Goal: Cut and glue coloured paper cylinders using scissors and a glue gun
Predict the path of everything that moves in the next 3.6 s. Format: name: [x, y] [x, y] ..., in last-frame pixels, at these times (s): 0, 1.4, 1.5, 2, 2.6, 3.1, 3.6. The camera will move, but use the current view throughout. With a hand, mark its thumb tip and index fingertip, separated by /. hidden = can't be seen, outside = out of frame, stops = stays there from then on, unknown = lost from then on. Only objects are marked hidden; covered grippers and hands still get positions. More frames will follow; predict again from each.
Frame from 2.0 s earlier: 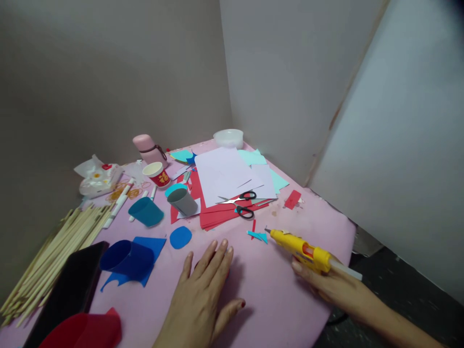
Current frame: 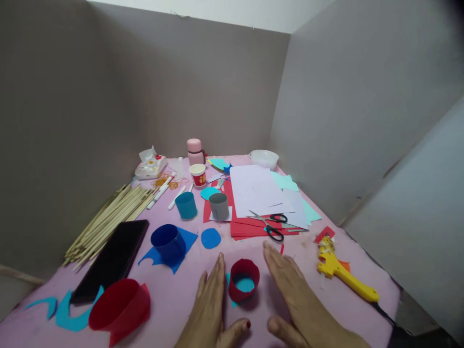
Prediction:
small red paper cylinder with teal base: [244, 280] [233, 296] [232, 296] [232, 296] [242, 282] [244, 280] [239, 274]
left hand: [242, 316]/[224, 263] [204, 289]/[196, 256] [205, 288]/[196, 256] [205, 284]/[198, 253] [223, 294]/[209, 257] [250, 302]/[221, 260] [244, 273]/[214, 242]
right hand: [264, 320]/[268, 253] [207, 282]/[212, 242] [207, 282]/[212, 242] [206, 284]/[213, 239] [266, 227]/[253, 212] [266, 256]/[245, 234] [282, 251]/[260, 233]

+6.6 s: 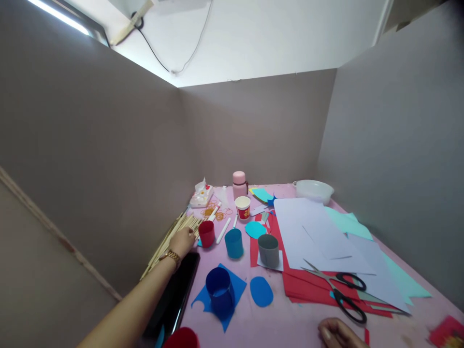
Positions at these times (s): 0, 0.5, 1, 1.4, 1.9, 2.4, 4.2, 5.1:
teal paper cylinder: [233, 243] [237, 239] [242, 241] [252, 245] [272, 253] [233, 237] stops
grey paper cylinder with white base: [269, 250] [269, 250] [269, 250] [269, 250] [269, 250] [269, 250] [331, 347] outside
left hand: [200, 229]/[198, 225] [240, 237]/[238, 232] [229, 231]/[232, 230] [239, 240]/[239, 238] [256, 257]/[256, 261] [234, 238]/[232, 232] [305, 341]/[290, 303] outside/[298, 311]

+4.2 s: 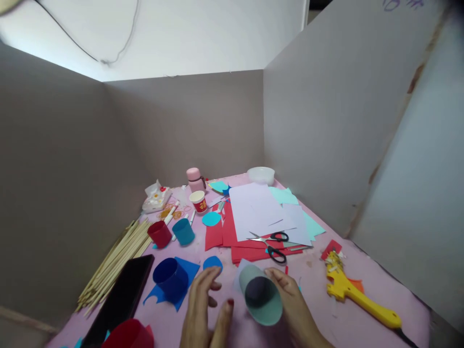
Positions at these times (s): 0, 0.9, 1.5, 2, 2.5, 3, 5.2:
grey paper cylinder with white base: [260, 294] [252, 306] [237, 297] [220, 283] [215, 281] [212, 288] [216, 294]
black-handled scissors: [266, 243] [266, 243] [266, 243] [264, 241] [250, 253] [248, 276] hidden
left hand: [226, 293]/[220, 270] [227, 309]/[233, 276] [214, 293]/[222, 269] [201, 279]/[210, 273] [190, 282]/[200, 267] [187, 289]/[196, 261] [186, 302]/[202, 264]
right hand: [263, 270]/[267, 293] [252, 281]/[255, 300] [267, 260]/[261, 265] [267, 246]/[266, 237] [245, 262]/[245, 250] [252, 299]/[239, 276] unknown

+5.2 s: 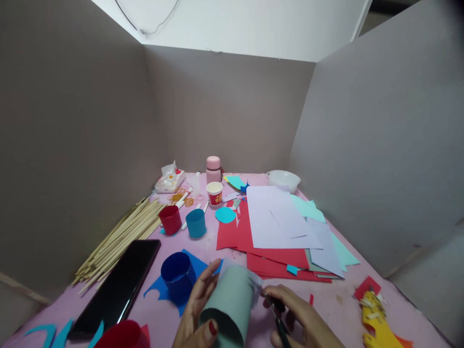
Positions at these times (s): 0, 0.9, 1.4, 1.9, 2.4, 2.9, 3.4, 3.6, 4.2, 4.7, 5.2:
grey paper cylinder with white base: [230, 305] [242, 248] [217, 218] stops
black-handled scissors: hidden [288, 266] [285, 274] [279, 324] [280, 300] [277, 289] [308, 272] [306, 277] [295, 281] [299, 278] [295, 278]
dark blue paper cylinder with blue base: [178, 276] [178, 276] [178, 276] [178, 276] [178, 276] [184, 273] [278, 304] [275, 323] [269, 334] [273, 311] [265, 306]
left hand: [207, 319]/[217, 265] [239, 240]/[242, 238] [252, 236]/[245, 225] [265, 274]/[266, 290] outside [190, 283]/[188, 293] unknown

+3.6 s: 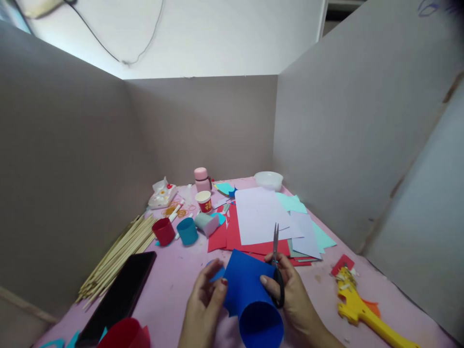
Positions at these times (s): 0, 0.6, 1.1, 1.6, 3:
black-handled scissors: [275, 261] [269, 267] [273, 264] [271, 264] [265, 267]
dark blue paper cylinder with blue base: [255, 305] [252, 317] [256, 298] [250, 295] [234, 279]
left hand: [223, 276]/[221, 265] [233, 287]/[240, 287] [230, 286]/[231, 299] unknown
right hand: [262, 276]/[267, 261] [254, 286]/[261, 271] [258, 277]/[266, 265] [257, 278]/[264, 268] [254, 280]/[254, 265]

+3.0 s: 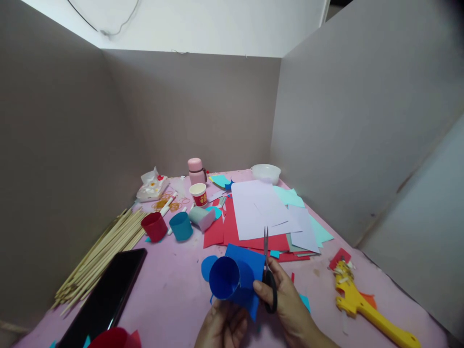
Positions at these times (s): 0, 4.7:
black-handled scissors: [267, 266] [252, 286]
dark blue paper cylinder with blue base: [233, 278] [218, 298]
right hand: [257, 282]/[255, 263] [248, 317]/[242, 305]

